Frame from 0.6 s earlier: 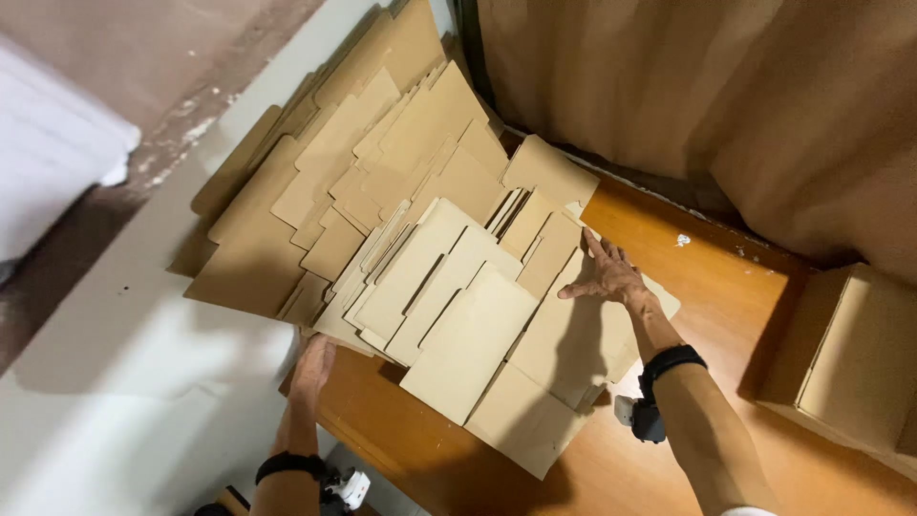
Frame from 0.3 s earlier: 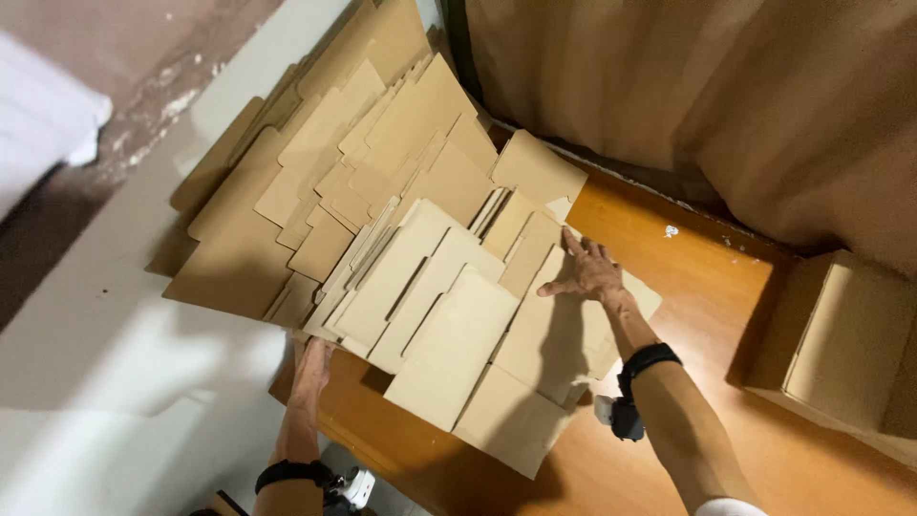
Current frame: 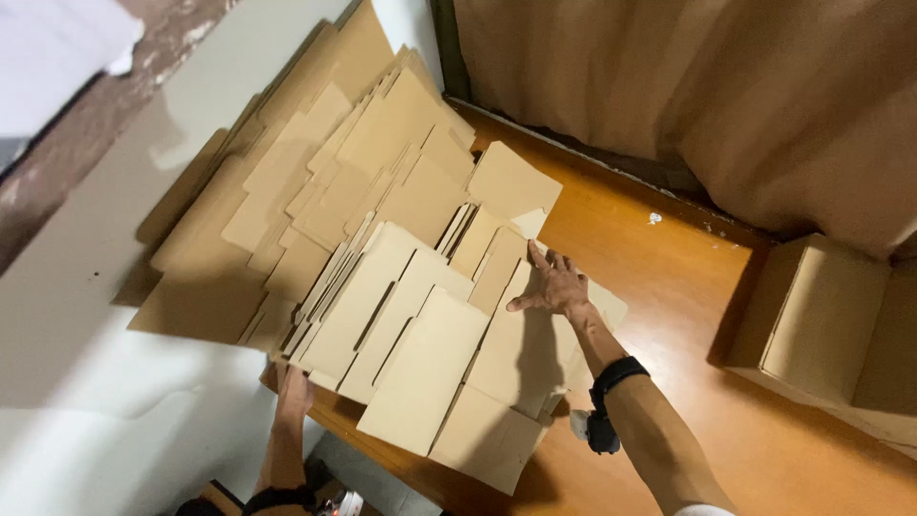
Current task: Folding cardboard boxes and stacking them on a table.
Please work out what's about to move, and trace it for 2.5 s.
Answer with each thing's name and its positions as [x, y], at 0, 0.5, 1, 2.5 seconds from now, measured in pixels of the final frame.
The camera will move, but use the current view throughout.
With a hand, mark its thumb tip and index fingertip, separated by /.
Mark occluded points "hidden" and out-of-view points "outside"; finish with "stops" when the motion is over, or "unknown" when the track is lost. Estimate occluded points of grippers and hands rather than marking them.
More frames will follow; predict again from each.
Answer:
flat cardboard box blank: [483, 365] [483, 365] [520, 371] outside
left hand: [298, 348]/[307, 352] [318, 355]/[309, 343] [388, 412]/[394, 403] [580, 456]/[569, 435]
right hand: [512, 318]/[531, 242] [515, 327]/[540, 261] [543, 321]/[572, 283] outside

